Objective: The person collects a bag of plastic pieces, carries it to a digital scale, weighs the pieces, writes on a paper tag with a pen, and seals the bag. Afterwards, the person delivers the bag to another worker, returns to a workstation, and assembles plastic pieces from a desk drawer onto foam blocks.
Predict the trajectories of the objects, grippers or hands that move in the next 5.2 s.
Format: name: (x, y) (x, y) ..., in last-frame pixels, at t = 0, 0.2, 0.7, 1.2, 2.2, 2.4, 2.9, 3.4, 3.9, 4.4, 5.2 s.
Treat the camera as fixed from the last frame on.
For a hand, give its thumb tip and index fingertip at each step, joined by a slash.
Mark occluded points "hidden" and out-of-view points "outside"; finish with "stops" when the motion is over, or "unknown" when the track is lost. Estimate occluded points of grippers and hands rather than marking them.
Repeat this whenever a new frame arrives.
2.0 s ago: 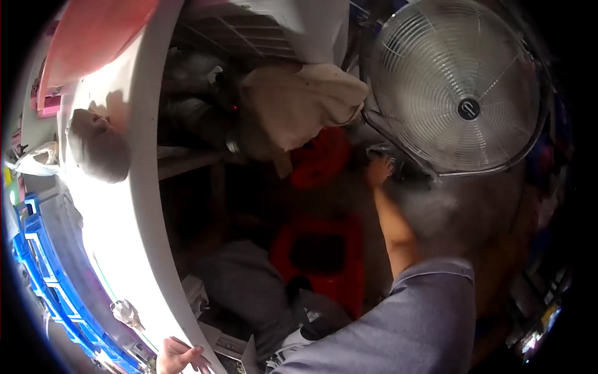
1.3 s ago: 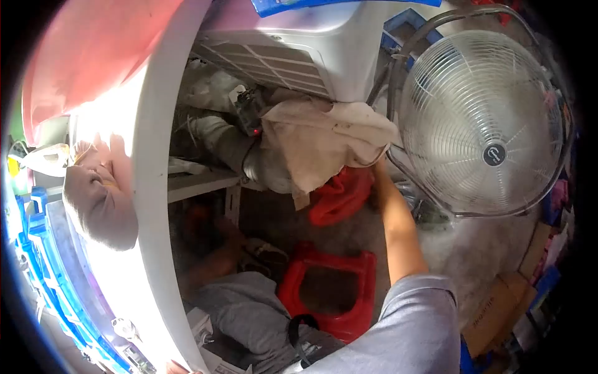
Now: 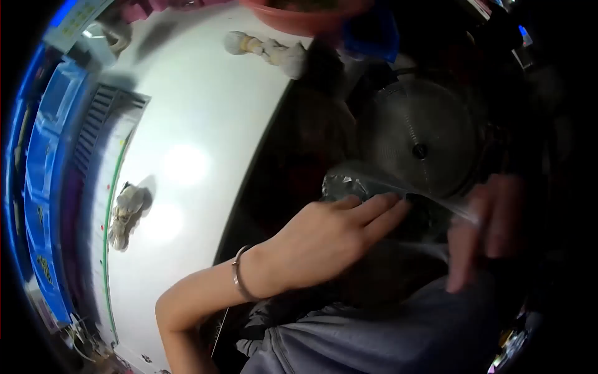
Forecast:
clear plastic bag of green pieces: (388, 210) (375, 231) (135, 300) (133, 306) (138, 310) (154, 334) (115, 320) (137, 341) (134, 330) (136, 333) (130, 325)
blue plastic storage bin: (54, 299) (54, 299) (54, 299) (54, 299) (82, 365) outside outside (99, 338) hidden (57, 307) (59, 304)
left hand: (351, 236)/(387, 203) (271, 262)/(264, 248) (109, 371)/outside (124, 369)/(113, 365) outside/(127, 365) (132, 372)/(124, 357) outside/(116, 373) outside/(109, 370) outside/(109, 370) outside outside

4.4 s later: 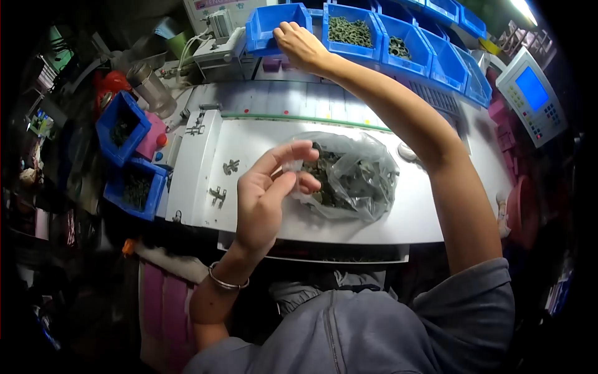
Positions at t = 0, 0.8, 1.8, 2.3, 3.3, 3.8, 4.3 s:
clear plastic bag of green pieces: (349, 178) (366, 179) (409, 188) (419, 187) (506, 202) (498, 239) hidden
left hand: (293, 175)/(305, 144) (333, 161)/(348, 130) (388, 153)/(378, 117) (425, 142)/(413, 96) (498, 191)/(501, 182) (524, 206)/(513, 210) unknown
right hand: (282, 43)/(280, 36) (399, 181)/(386, 174) (428, 199)/(429, 191) (452, 236)/(458, 221) (457, 228)/(459, 222) (460, 233)/(462, 226) unknown

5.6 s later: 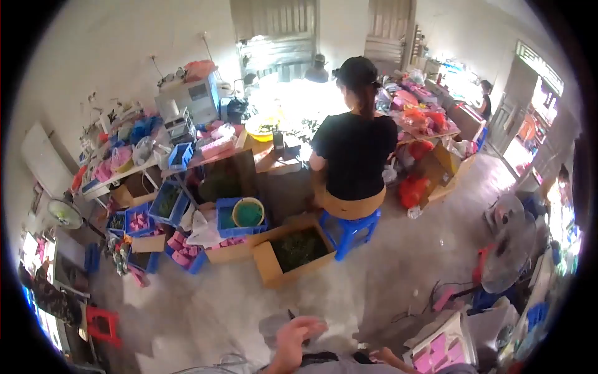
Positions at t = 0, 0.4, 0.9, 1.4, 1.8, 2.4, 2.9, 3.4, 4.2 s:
clear plastic bag of green pieces: (280, 329) (368, 220) (451, 160) (483, 144) (499, 163) (503, 130) (483, 108) (465, 92) (427, 70)
left hand: (307, 329)/(316, 321) (405, 221)/(407, 220) (465, 165)/(467, 166) (490, 151)/(491, 153) (505, 145)/(506, 146) (505, 130)/(506, 131) (489, 114)/(487, 114) (467, 91)/(464, 91) (410, 41)/(409, 37)
right hand: (374, 352)/(370, 352) (404, 333)/(404, 335) (455, 255)/(453, 257) (473, 243)/(472, 247) (500, 185)/(498, 186) (506, 136)/(504, 135) (489, 115)/(485, 114) (465, 93)/(462, 93) (427, 70)/(425, 70)

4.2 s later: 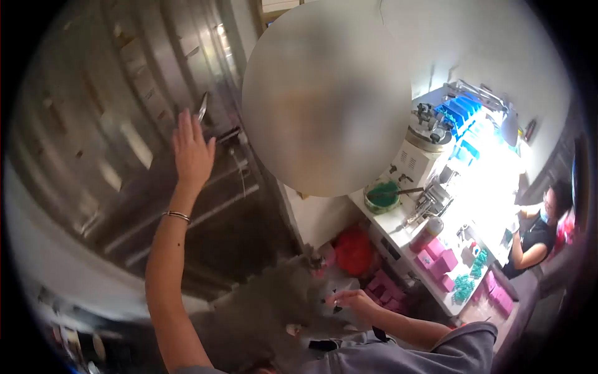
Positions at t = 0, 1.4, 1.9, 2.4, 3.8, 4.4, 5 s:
clear plastic bag of green pieces: (338, 299) (243, 159) (246, 122) (249, 98) (236, 74) (204, 72) (193, 81)
metal door with lever handle: (154, 168) (160, 147) (241, 263) (241, 263) hidden hidden hidden
left hand: (210, 139)/(195, 118) (175, 111)/(175, 106) unknown
right hand: (338, 304)/(329, 302) (242, 148)/(239, 148) unknown

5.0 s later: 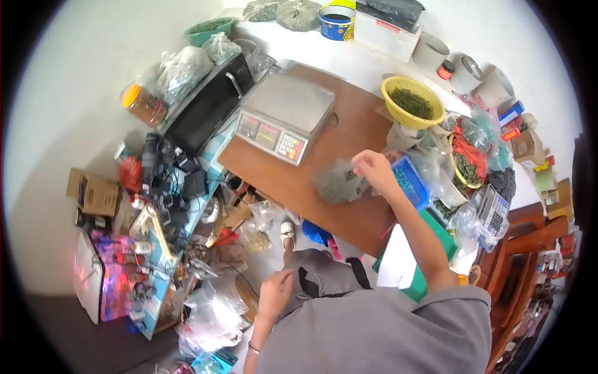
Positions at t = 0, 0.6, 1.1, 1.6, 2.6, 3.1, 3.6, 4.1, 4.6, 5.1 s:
clear plastic bag of green pieces: (340, 182) (347, 176) (347, 176) (347, 176) (349, 160) (339, 172) (330, 171) (340, 152) stops
handful of green plastic pieces: hidden hidden hidden hidden hidden hidden hidden (342, 201) (344, 174) (338, 163)
left hand: (291, 278)/(291, 272) (237, 160)/(239, 162) (241, 149)/(243, 149) (253, 145)/(256, 144) (340, 161)/(341, 169) (324, 162)/(327, 161) (308, 165)/(311, 166) (327, 167)/(333, 166) (339, 160)/(347, 168) (343, 141)/(354, 153)
right hand: (360, 164)/(353, 165) (329, 131)/(323, 137) (330, 133)/(324, 135) (329, 133)/(324, 136) (357, 168)/(355, 164) (320, 195)/(325, 184) (327, 190)/(337, 185) (343, 196)/(343, 197) (356, 175)/(347, 171) (359, 160)/(341, 149)

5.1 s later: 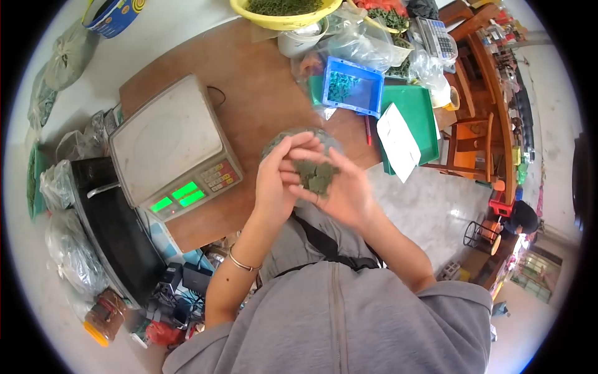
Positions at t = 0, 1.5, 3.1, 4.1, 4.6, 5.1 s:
clear plastic bag of green pieces: (301, 142) (301, 142) (301, 142) (301, 142) (301, 142) (300, 168)
handful of green plastic pieces: (315, 176) (325, 220) (291, 234) (295, 212) (271, 215) (268, 215)
left hand: (286, 139)/(310, 136) (290, 178)/(314, 145) (252, 190)/(285, 156) (239, 187)/(281, 162) (255, 186)/(273, 185) (262, 191)/(270, 200)
right hand: (333, 146)/(296, 153) (341, 239)/(291, 166) (316, 230)/(259, 180) (319, 218)/(273, 174) (304, 209)/(288, 197) (309, 133)/(310, 127)

